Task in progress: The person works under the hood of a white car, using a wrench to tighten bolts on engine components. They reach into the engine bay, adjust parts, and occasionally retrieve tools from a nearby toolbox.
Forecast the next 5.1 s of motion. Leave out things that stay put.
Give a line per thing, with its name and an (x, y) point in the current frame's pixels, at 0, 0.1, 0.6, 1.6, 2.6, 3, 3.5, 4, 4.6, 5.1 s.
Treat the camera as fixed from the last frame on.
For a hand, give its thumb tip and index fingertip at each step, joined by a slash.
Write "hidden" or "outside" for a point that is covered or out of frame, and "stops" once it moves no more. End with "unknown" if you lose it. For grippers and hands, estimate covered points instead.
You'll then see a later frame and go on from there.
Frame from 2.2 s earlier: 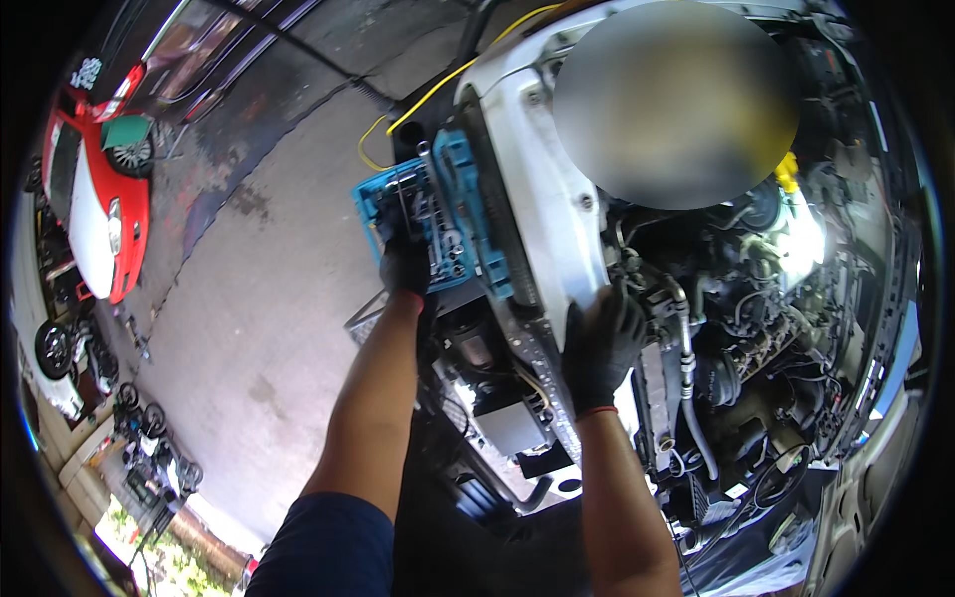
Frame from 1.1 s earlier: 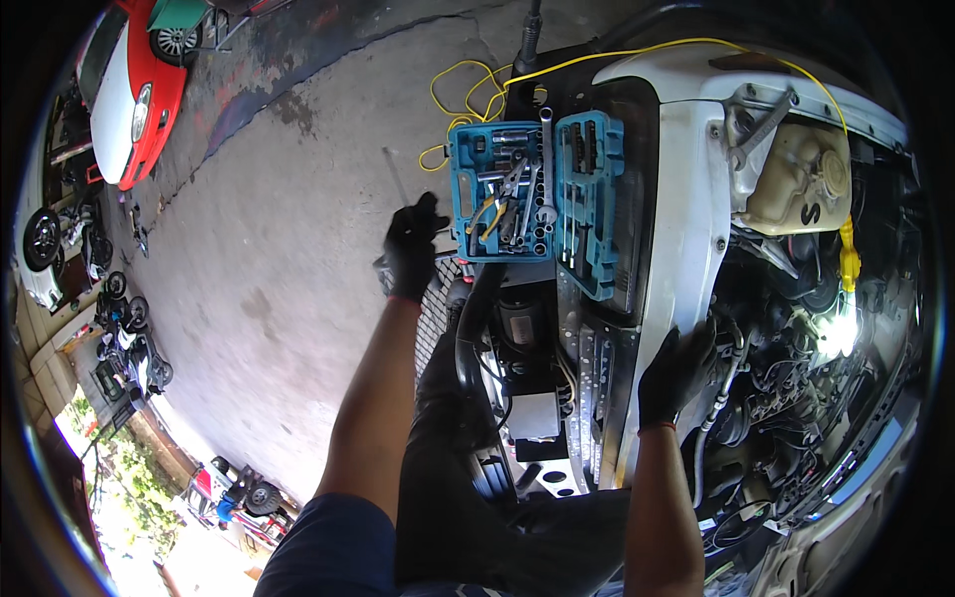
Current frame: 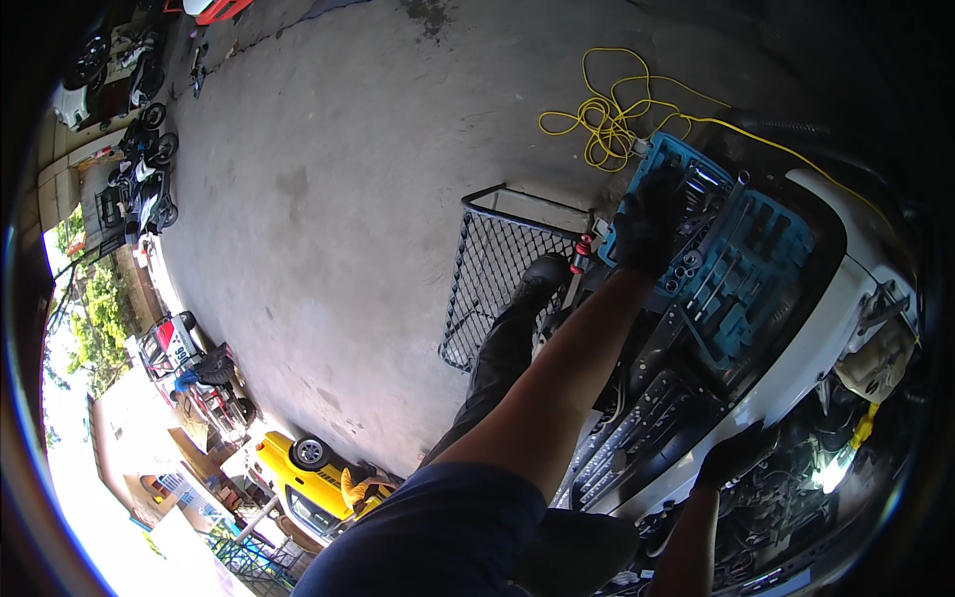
left hand: (680, 207)/(673, 176) (672, 217)/(665, 184) (659, 245)/(655, 198) (614, 263)/(610, 253) (670, 245)/(657, 216) (666, 259)/(653, 238) (664, 244)/(651, 239) (646, 222)/(633, 200) (664, 245)/(671, 218) (650, 255)/(661, 250)
right hand: (761, 424)/(776, 422) (761, 426)/(775, 424) (767, 423)/(789, 420) (743, 413)/(768, 416) (724, 408)/(764, 411) (720, 405)/(759, 409) (728, 401)/(764, 407) (727, 396)/(761, 399) (738, 403)/(761, 400) (742, 399)/(762, 391)

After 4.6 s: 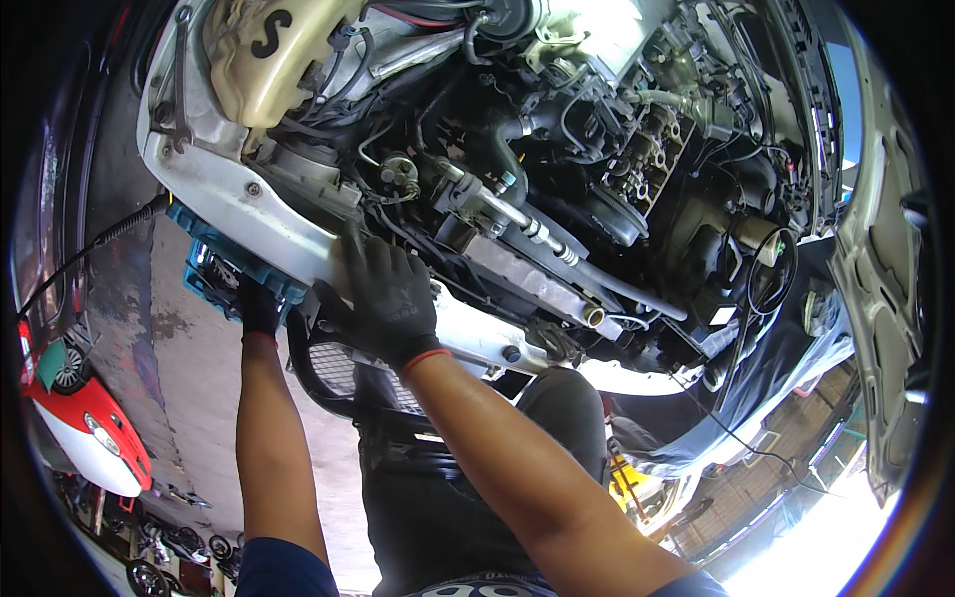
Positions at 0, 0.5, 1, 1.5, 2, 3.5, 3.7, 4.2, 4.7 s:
small silver wrench: hidden (229, 348) (517, 328) (497, 210) (488, 182) (473, 211) (469, 190) (510, 230) (575, 232)
left hand: (265, 272)/(252, 253) (222, 350)/(226, 330) (409, 336)/(414, 311) (447, 250)/(449, 193) (444, 227)/(454, 176) (355, 181)/(336, 151) (359, 181)/(339, 155) (348, 192)/(331, 170) (343, 196)/(327, 174)
right hand: (319, 290)/(347, 224) (309, 288)/(334, 225) (504, 319)/(472, 314) (499, 220)/(487, 211) (476, 193)/(475, 196) (481, 216)/(477, 205) (470, 203)/(468, 193) (498, 232)/(495, 217) (552, 227)/(541, 220)

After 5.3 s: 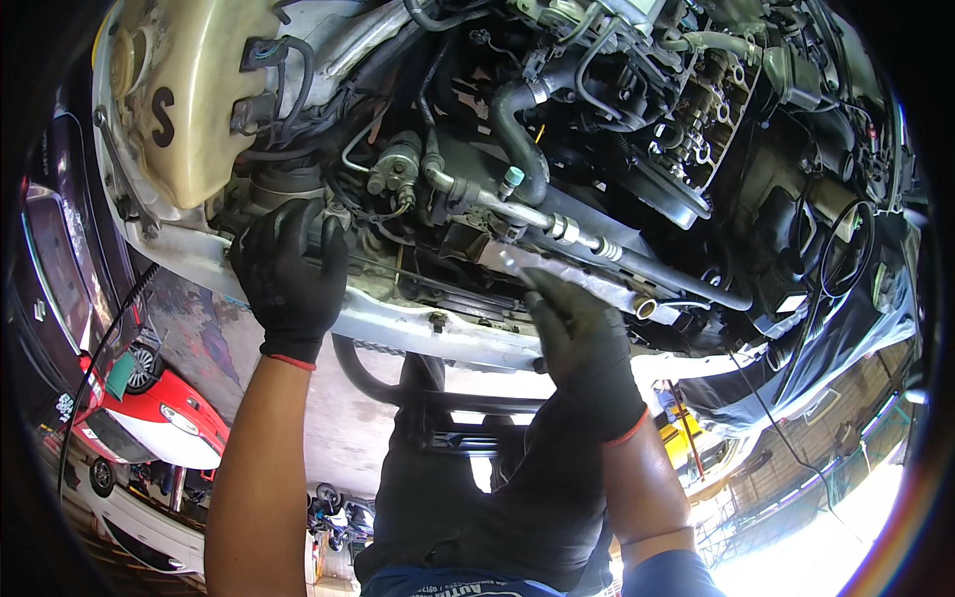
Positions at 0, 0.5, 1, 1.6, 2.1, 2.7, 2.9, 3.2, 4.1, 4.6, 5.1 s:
small silver wrench: (528, 279) (522, 257) hidden hidden hidden (521, 244) (525, 228) (502, 234) (516, 254) (493, 237) (493, 241)
left hand: (333, 232)/(309, 206) (338, 229)/(315, 202) (349, 210)/(327, 189) (350, 205)/(326, 196) (350, 202)/(322, 177) (344, 209)/(318, 184) (347, 213)/(317, 185) (347, 213)/(318, 186) (337, 219)/(312, 198) (338, 222)/(313, 199) (342, 221)/(322, 202)
right hand: (537, 312)/(531, 273) (558, 301)/(545, 259) (524, 210)/(522, 207) (459, 185)/(465, 175) (562, 261)/(534, 238) (517, 252)/(508, 229) (529, 236)/(530, 218) (511, 246)/(504, 227) (542, 294)/(543, 271) (510, 271)/(503, 255) (510, 267)/(506, 249)

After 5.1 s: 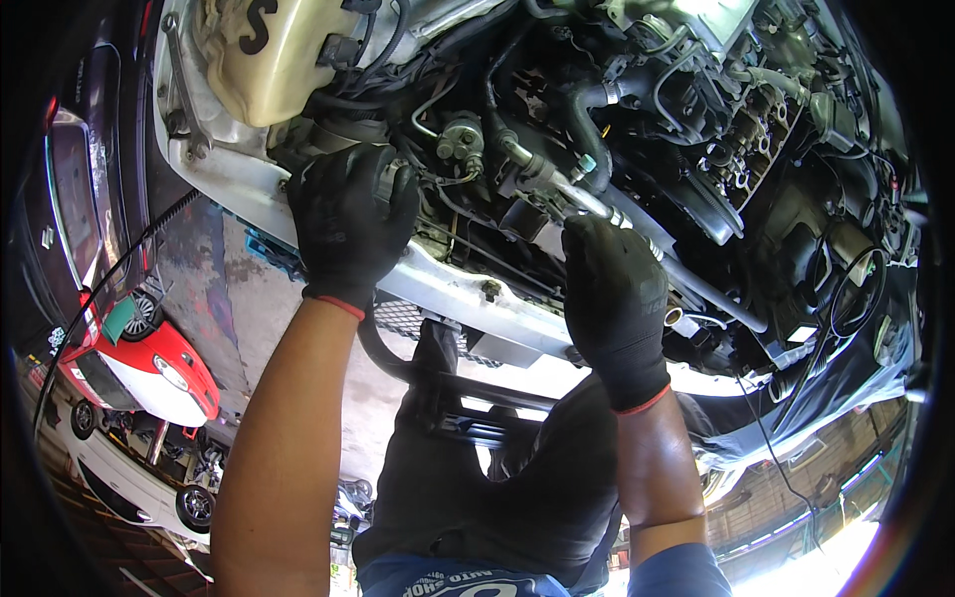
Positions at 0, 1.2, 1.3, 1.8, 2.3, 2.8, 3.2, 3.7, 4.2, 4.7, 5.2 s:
small silver wrench: (560, 218) (641, 265) (678, 282) (672, 305) (664, 305) (667, 306) (671, 309) (684, 364) (542, 216) (623, 247) (569, 195)
left hand: (405, 178)/(387, 156) (415, 176)/(389, 132) (478, 195)/(467, 139) (506, 164)/(497, 135) (497, 179)/(458, 175) (484, 226)/(469, 202) (439, 199)/(416, 179) (396, 189)/(364, 166) stops
right hand: (572, 246)/(572, 227) (660, 316)/(660, 298) (678, 329)/(680, 315) (667, 340)/(671, 333) (665, 341)/(668, 332) (665, 339)/(669, 332) (667, 337)/(668, 333) (718, 366)/(710, 347) (537, 219)/(528, 220) (607, 250)/(622, 246) (563, 197)/(568, 186)

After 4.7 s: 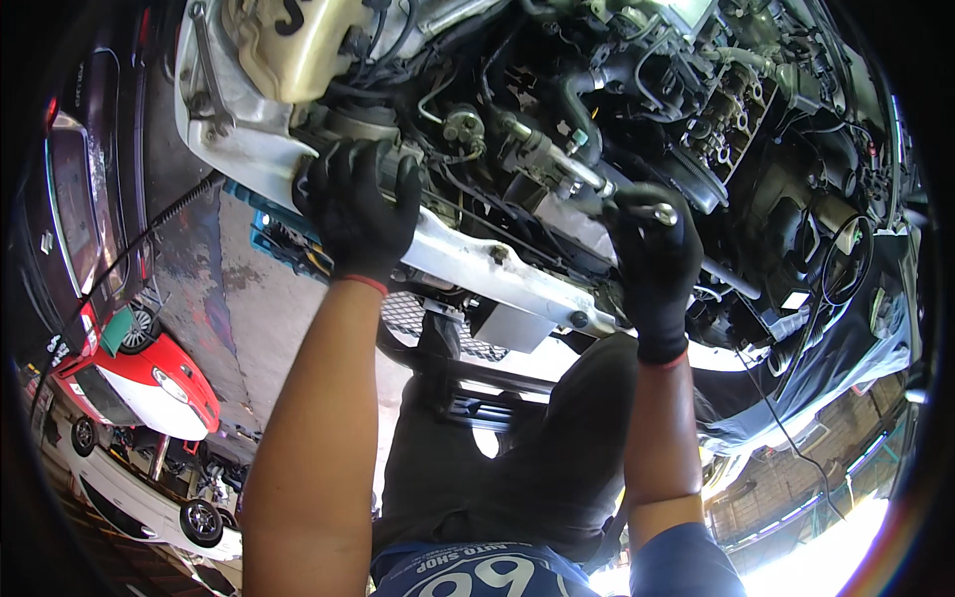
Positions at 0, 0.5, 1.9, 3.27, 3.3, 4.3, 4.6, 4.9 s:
small silver wrench: (618, 207) (566, 165) (702, 300) (677, 288) (678, 290) (683, 288) (691, 294) (685, 282)
left hand: (412, 169)/(379, 145) (413, 161)/(382, 144) (533, 166)/(511, 149) (504, 164)/(486, 149) (502, 165)/(485, 150) (495, 159)/(468, 148) (496, 166)/(484, 152) (409, 144)/(392, 126)
right hand: (604, 212)/(617, 206) (561, 167)/(565, 157) (686, 320)/(689, 321) (668, 314)/(672, 313) (668, 315)/(673, 314) (671, 312)/(675, 312) (674, 314)/(674, 311) (682, 321)/(691, 301)

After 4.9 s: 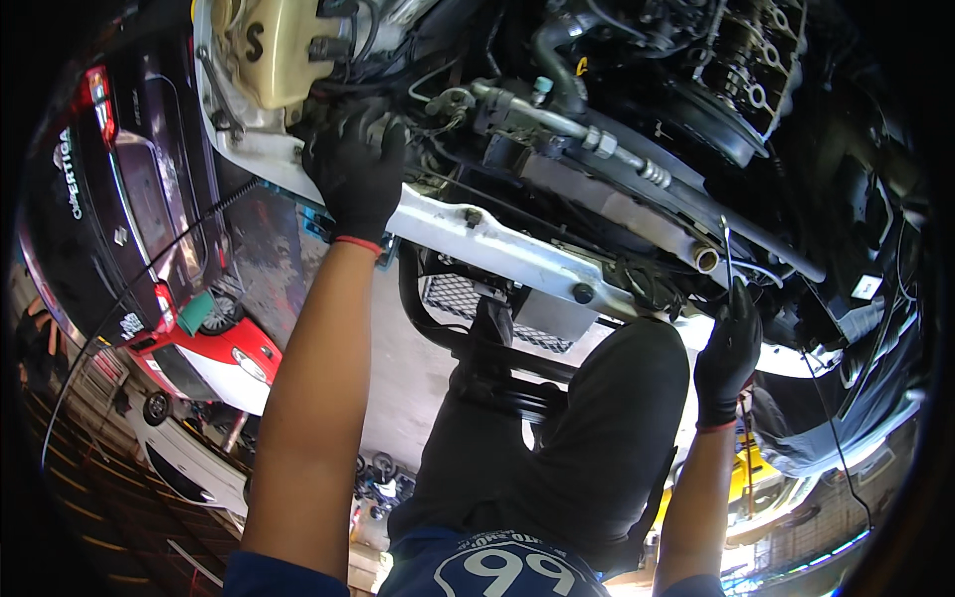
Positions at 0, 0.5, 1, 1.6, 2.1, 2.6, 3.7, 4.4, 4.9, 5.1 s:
small silver wrench: (728, 258) (557, 154) (571, 173) (550, 114) (515, 107) (614, 153) (567, 148) (482, 132) (652, 175) (762, 276)
left hand: (393, 125)/(378, 111) (397, 135)/(389, 120) (401, 137)/(391, 120) (404, 134)/(391, 118) (407, 128)/(398, 117) (405, 129)/(397, 116) (407, 128)/(399, 116) (409, 127)/(396, 115) stops
right hand: (725, 306)/(735, 281) (582, 168)/(583, 161) (600, 208)/(595, 193) (562, 123)/(555, 103) (524, 122)/(513, 106) (622, 176)/(617, 152) (588, 156)/(579, 146) (487, 144)/(492, 127) (671, 243)/(668, 215) (733, 307)/(740, 281)

